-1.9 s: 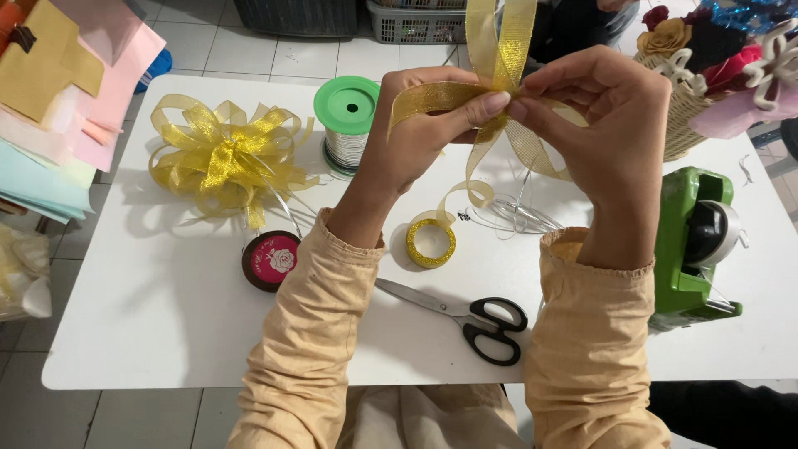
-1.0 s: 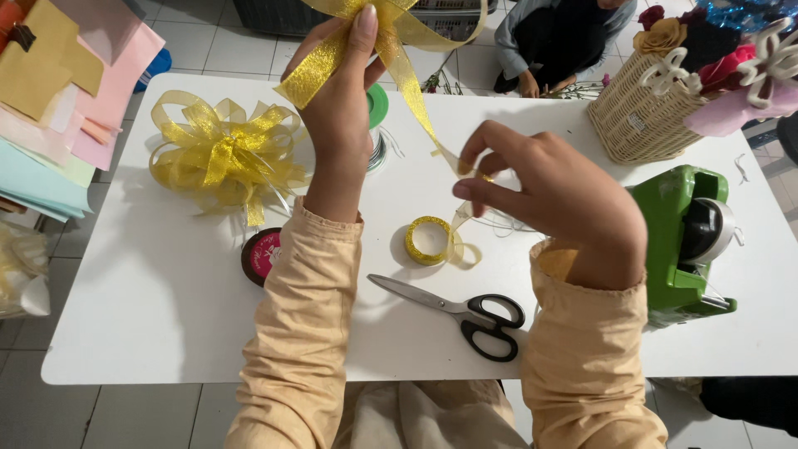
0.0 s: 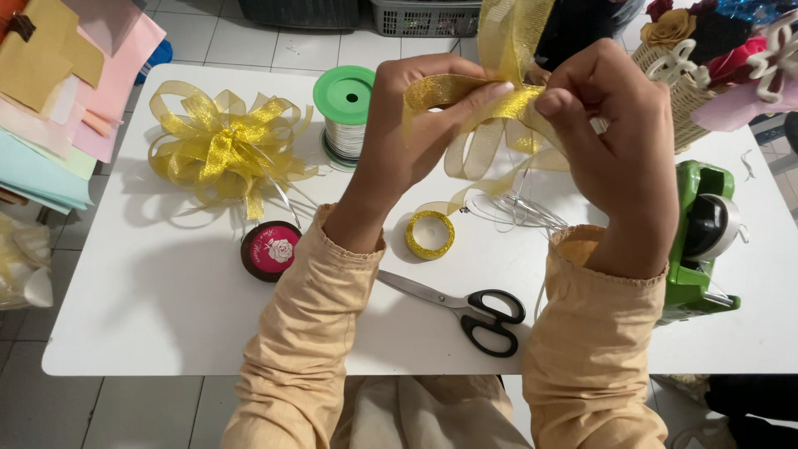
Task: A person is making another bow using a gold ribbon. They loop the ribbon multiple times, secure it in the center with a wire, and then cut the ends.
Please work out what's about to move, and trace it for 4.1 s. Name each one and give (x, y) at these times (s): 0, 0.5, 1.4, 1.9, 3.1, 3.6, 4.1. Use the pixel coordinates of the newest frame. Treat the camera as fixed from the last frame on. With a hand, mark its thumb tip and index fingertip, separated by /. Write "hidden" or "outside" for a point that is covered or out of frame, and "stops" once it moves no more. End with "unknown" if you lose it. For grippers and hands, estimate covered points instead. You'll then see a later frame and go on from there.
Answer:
gold ribbon bow: (509, 100) (350, 24) (499, 101) (508, 102) (505, 95) (466, 113) (491, 113)
left hand: (512, 87)/(495, 90) outside/(307, 4) (502, 86)/(488, 92) (508, 94)/(490, 92) (510, 98)/(488, 110) (456, 108)/(456, 95) (485, 113)/(478, 99)
right hand: (541, 90)/(564, 108) (510, 248)/(497, 212) (503, 101)/(533, 107) (503, 92)/(537, 85) (497, 94)/(521, 88) (554, 95)/(547, 66) (507, 117)/(520, 109)

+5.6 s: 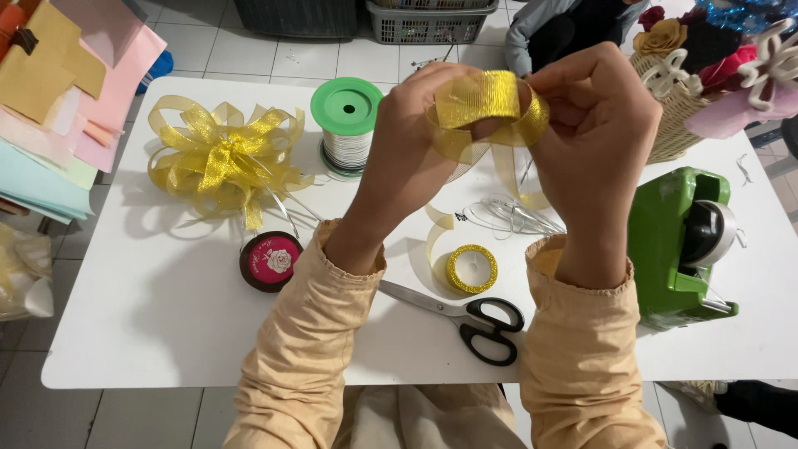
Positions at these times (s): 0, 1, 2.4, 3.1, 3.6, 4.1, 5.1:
gold ribbon bow: (486, 110) (490, 105) (491, 96) (478, 88) (431, 156) (416, 172) (408, 170)
silver wire piece: hidden hidden hidden hidden hidden (521, 178) (610, 104)
left hand: (512, 121)/(486, 93) (484, 111)/(472, 99) (486, 99)/(471, 91) (477, 92)/(443, 64) (429, 159)/(422, 155) (410, 174)/(408, 174) (402, 171)/(401, 169)
right hand: (506, 83)/(536, 93) (562, 56)/(562, 71) (528, 71)/(539, 59) (475, 102)/(486, 96) (428, 170)/(437, 154) (513, 180)/(526, 199) (633, 120)/(625, 152)

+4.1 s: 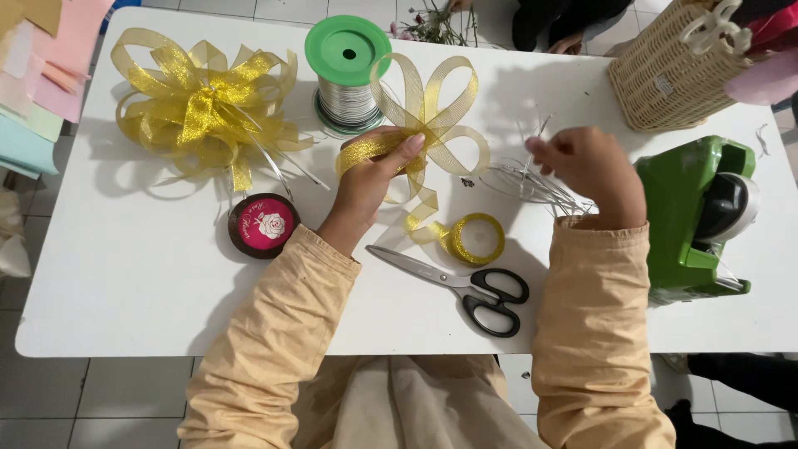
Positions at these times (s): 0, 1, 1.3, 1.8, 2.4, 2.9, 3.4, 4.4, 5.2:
gold ribbon bow: (424, 132) (416, 130) (435, 146) (440, 150) (438, 152) (437, 143) stops
silver wire piece: (536, 143) (655, 61) (487, 138) (478, 175) (455, 173) (444, 147) (435, 154) (458, 162) (461, 158)
left hand: (418, 135)/(415, 135) (411, 130)/(408, 129) (431, 151)/(426, 151) (439, 160)/(429, 153) (436, 159)/(430, 154) (437, 153)/(433, 150) (444, 160)/(437, 157) (432, 155)/(429, 150) (429, 146)/(425, 135)
right hand: (528, 145)/(539, 167) (680, 81)/(664, 118) (547, 174)/(549, 187) (547, 174)/(549, 188) (478, 173)/(484, 179) (486, 134)/(471, 152) (456, 142)/(466, 149) (430, 167)/(453, 155) (443, 164)/(443, 155)

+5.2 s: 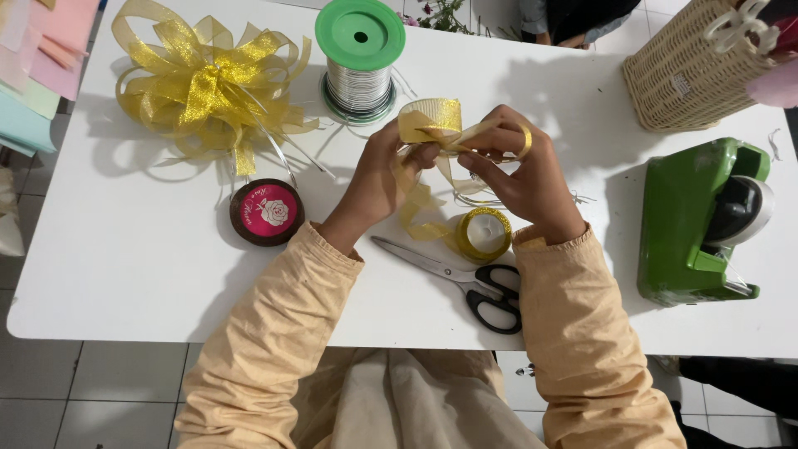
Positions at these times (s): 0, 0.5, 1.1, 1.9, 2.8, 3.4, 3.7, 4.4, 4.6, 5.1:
gold ribbon bow: (446, 135) (455, 129) (405, 150) (401, 141) (375, 214) (405, 159) (405, 163) (364, 225) (386, 210) (389, 193)
silver wire piece: (474, 152) (481, 150) (461, 171) (473, 177) (454, 175) (510, 129) (514, 131) (461, 169) (494, 149) (506, 152)
left hand: (441, 138)/(437, 126) (453, 145)/(454, 136) (440, 137)/(402, 172) (409, 148)/(411, 141) (378, 227)/(406, 228) (418, 156)/(413, 157) (411, 158)/(409, 157) (345, 221)/(402, 231) (388, 224)/(417, 211) (416, 172)/(421, 181)
right hand: (455, 157)/(456, 148) (464, 146)/(476, 138) (466, 179)/(465, 178) (513, 197)/(522, 200) (466, 136)/(464, 154) (582, 96)/(575, 116) (602, 94)/(587, 104) (493, 125)/(486, 131) (572, 106)/(563, 106) (588, 101)/(579, 108)

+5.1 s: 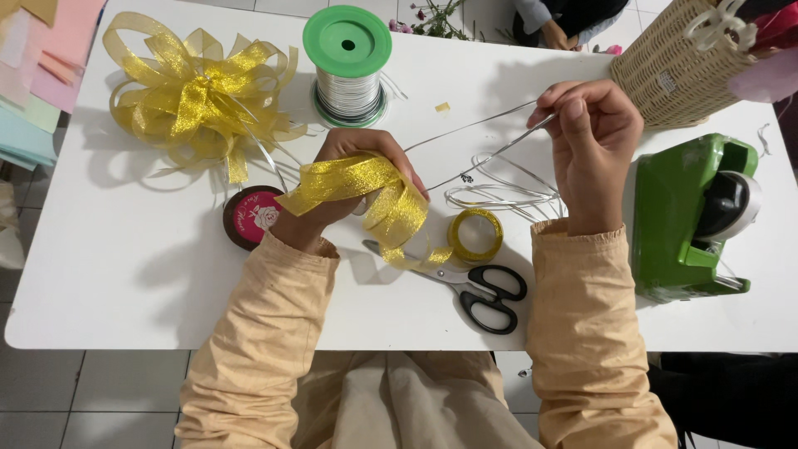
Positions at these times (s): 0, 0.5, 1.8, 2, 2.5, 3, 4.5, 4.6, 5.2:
gold ribbon bow: (374, 195) (353, 187) (402, 200) (401, 200) (390, 205) (396, 197) (401, 188) (410, 191) (391, 183)
silver wire piece: (489, 152) (474, 152) (444, 166) (439, 168) (455, 173) (450, 159) (442, 175) (445, 174) (439, 162)
left hand: (399, 173)/(406, 182) (363, 165)/(396, 171) (419, 183)/(424, 180) (422, 187)/(425, 185) (417, 201)/(430, 183) (426, 203)/(439, 180) (433, 181)/(440, 176) (434, 185)/(448, 181) (405, 166)/(427, 158)
right hand: (568, 99)/(560, 106) (533, 110)/(534, 122) (421, 210)/(411, 152) (425, 195)/(415, 144) (431, 184)/(431, 164) (438, 163)/(427, 160) (454, 172)/(453, 172) (455, 171)/(453, 170) (456, 163)/(449, 160)

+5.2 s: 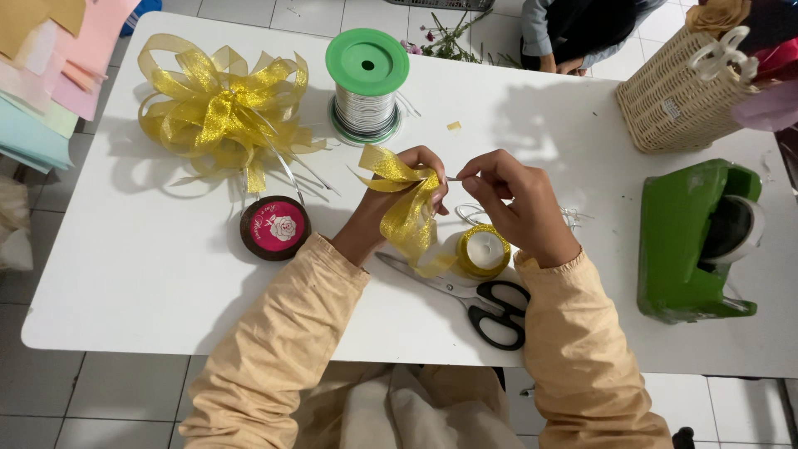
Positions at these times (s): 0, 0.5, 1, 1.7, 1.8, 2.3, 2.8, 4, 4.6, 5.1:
gold ribbon bow: (407, 197) (406, 188) (420, 195) (410, 192) (410, 190) (433, 212) (425, 200) (430, 199) (447, 239) (405, 186)
left hand: (422, 181)/(442, 175) (433, 181)/(437, 164) (437, 177)/(440, 165) (439, 178)/(451, 176) (441, 176)/(450, 176) (450, 207)/(454, 196) (446, 192)/(448, 180) (449, 190)/(443, 174) (465, 234)/(471, 226) (420, 172)/(429, 158)
right hand: (470, 180)/(464, 177) (476, 159)/(479, 162) (464, 164)/(464, 172) (461, 178)/(452, 183) (461, 179)/(451, 183) (472, 202)/(462, 197) (456, 185)/(458, 176) (483, 191)/(469, 197) (466, 211)/(487, 234) (446, 188)/(444, 175)

